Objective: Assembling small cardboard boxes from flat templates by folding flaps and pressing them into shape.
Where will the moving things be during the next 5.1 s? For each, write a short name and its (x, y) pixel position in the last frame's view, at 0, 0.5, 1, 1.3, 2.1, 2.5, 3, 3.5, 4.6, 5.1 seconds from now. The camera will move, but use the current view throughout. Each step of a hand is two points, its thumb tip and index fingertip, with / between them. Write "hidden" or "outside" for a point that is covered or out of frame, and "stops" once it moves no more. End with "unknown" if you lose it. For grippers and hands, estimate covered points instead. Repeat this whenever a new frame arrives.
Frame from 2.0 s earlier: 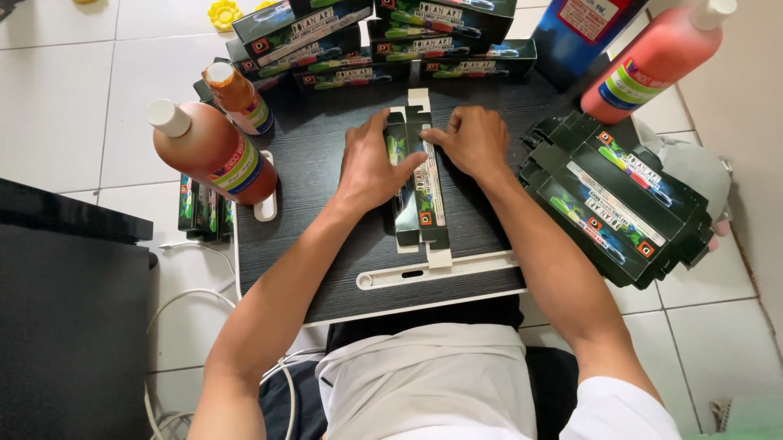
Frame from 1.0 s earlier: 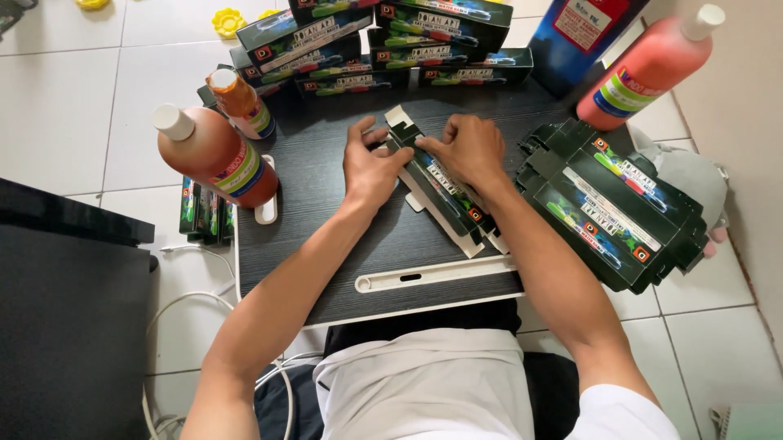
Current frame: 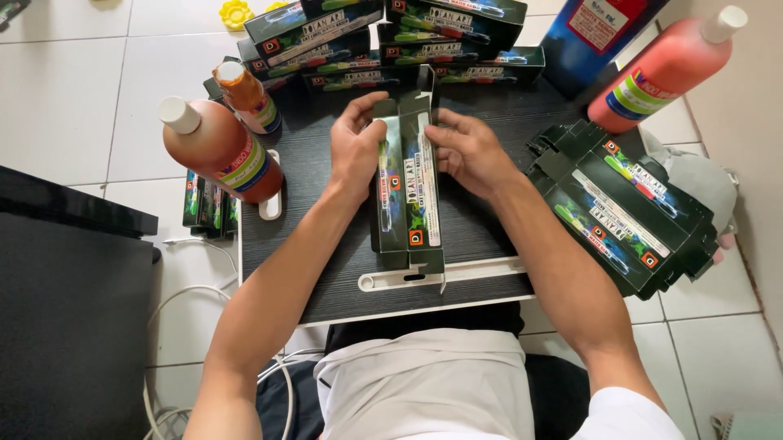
left hand: (384, 135)/(387, 93) (414, 160)/(410, 124) (428, 201)/(420, 137) (430, 206)/(419, 136) (432, 202)/(420, 133) (430, 201)/(418, 132) (430, 221)/(417, 134) stops
right hand: (427, 129)/(419, 115) (417, 140)/(430, 119) (436, 124)/(450, 121) (431, 127)/(453, 130) (437, 187)/(461, 193) (441, 219)/(465, 209) (439, 224)/(462, 204) (432, 209)/(458, 184) (434, 137)/(457, 142) (436, 129)/(455, 141)

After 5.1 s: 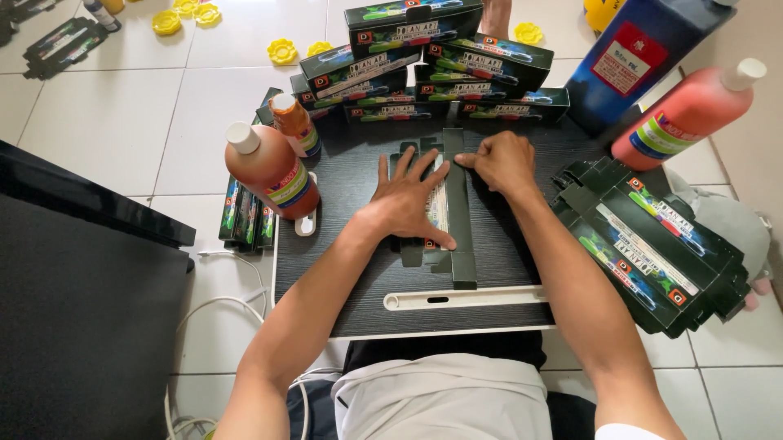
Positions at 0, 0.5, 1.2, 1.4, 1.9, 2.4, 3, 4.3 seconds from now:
dark green printed cardboard box template: (443, 210) (443, 208) (441, 205) (441, 205) (439, 206) (443, 212) (451, 217) (463, 188)
left hand: (456, 249)/(446, 167) (458, 248)/(447, 164) (455, 249)/(444, 165) (455, 249)/(443, 166) (455, 250)/(444, 166) (445, 185)/(398, 127) (424, 159)/(415, 128) (424, 199)/(428, 186)
right hand: (463, 159)/(481, 171) (464, 256)/(478, 209) (458, 189)/(483, 179) (457, 173)/(487, 174) (462, 150)/(483, 171) (456, 160)/(482, 173) (455, 168)/(461, 157) (448, 225)/(447, 186)

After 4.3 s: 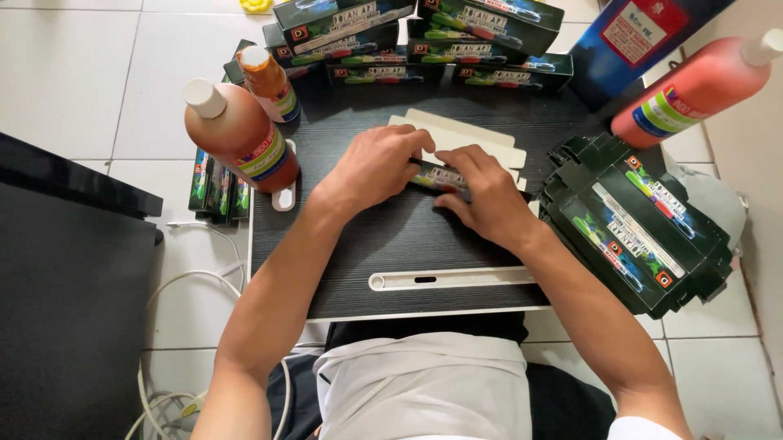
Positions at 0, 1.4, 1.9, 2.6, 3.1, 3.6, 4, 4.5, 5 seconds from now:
dark green printed cardboard box template: (455, 159) (433, 147) (437, 147) (434, 184) (436, 181) (435, 173) (434, 177) (429, 182) (437, 182)
left hand: (413, 170)/(418, 156) (450, 169)/(439, 165) (419, 179)/(429, 152) (406, 163)/(403, 130) (417, 140)/(420, 144) (448, 186)/(434, 150) (439, 192)/(415, 150) (419, 194)/(381, 156) (434, 190)/(412, 148)
right hand: (438, 199)/(438, 157) (454, 165)/(456, 161) (459, 159)/(459, 157) (477, 140)/(489, 109) (481, 144)/(482, 147) (460, 180)/(443, 145) (463, 179)/(444, 147) (478, 164)/(469, 142) (476, 167)/(479, 140)

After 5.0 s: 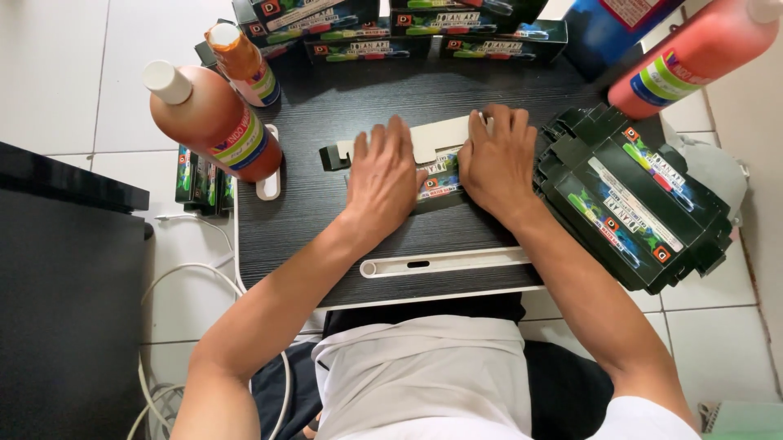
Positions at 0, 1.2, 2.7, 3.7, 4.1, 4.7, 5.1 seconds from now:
left hand: (425, 170)/(401, 125) (420, 179)/(385, 157) (392, 142)/(396, 125) (417, 161)/(419, 138) (421, 160)/(421, 143) (417, 172)/(419, 144) (416, 177)/(416, 141)
right hand: (468, 143)/(471, 115) (476, 148)/(474, 136) (461, 138)/(458, 104) (447, 182)/(425, 129) (451, 177)/(426, 128) (441, 185)/(422, 140) (439, 187)/(420, 128)

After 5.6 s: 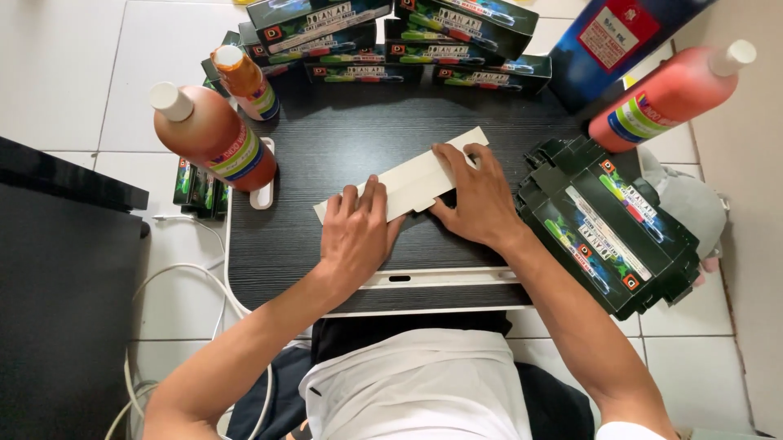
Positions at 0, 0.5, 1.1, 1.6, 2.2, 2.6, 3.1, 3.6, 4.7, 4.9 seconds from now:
dark green printed cardboard box template: (410, 183) (410, 187) (406, 186) (409, 187) (413, 194) (412, 188) (417, 186) (409, 154) (411, 166) (420, 159)
left hand: (402, 212)/(380, 185) (390, 216)/(361, 198) (404, 218)/(407, 190) (399, 214)/(378, 189) (375, 201)/(360, 200) (374, 201)/(355, 175) (379, 199)/(361, 195) (375, 192)/(363, 200) (413, 208)/(397, 200) (410, 193)/(408, 198)
right hand: (437, 202)/(437, 148) (444, 198)/(451, 146) (420, 216)/(406, 175) (433, 207)/(434, 159) (440, 174)/(447, 169) (436, 163)/(460, 122) (445, 149)/(487, 103) (435, 178)/(483, 151) (448, 185)/(451, 187) (448, 181)/(441, 184)

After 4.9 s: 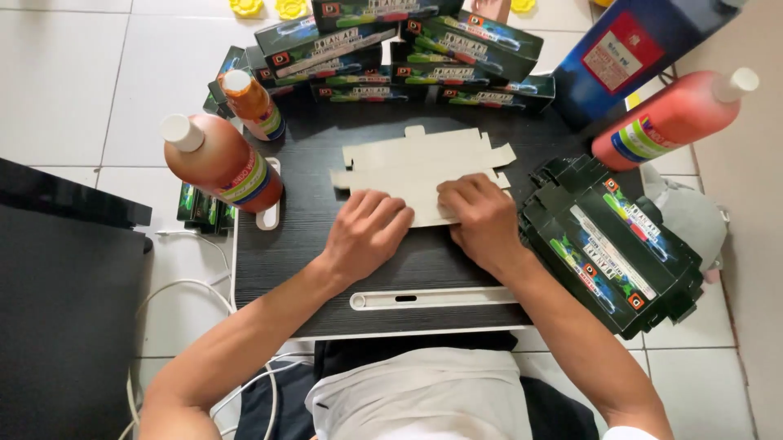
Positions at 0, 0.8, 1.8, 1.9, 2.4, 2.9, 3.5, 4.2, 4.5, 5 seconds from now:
dark green printed cardboard box template: (421, 176) (414, 168) (406, 159) (407, 160) (406, 166) (413, 161) (408, 177) (414, 169) stops
left hand: (412, 210)/(410, 214) (424, 229)/(409, 212) (423, 219)/(404, 205) (424, 219)/(396, 203) (397, 233)/(379, 199) (430, 216)/(425, 207) (433, 216)/(428, 202) (395, 210)/(394, 206) (383, 208)/(385, 209) (390, 207)/(392, 200)
right hand: (449, 197)/(442, 201) (437, 221)/(440, 215) (428, 208)/(442, 197) (431, 209)/(453, 191) (457, 207)/(464, 196) (458, 191)/(470, 198) (466, 188)/(465, 202) (452, 195)/(459, 198) (461, 192)/(458, 200) (452, 191)/(451, 192)

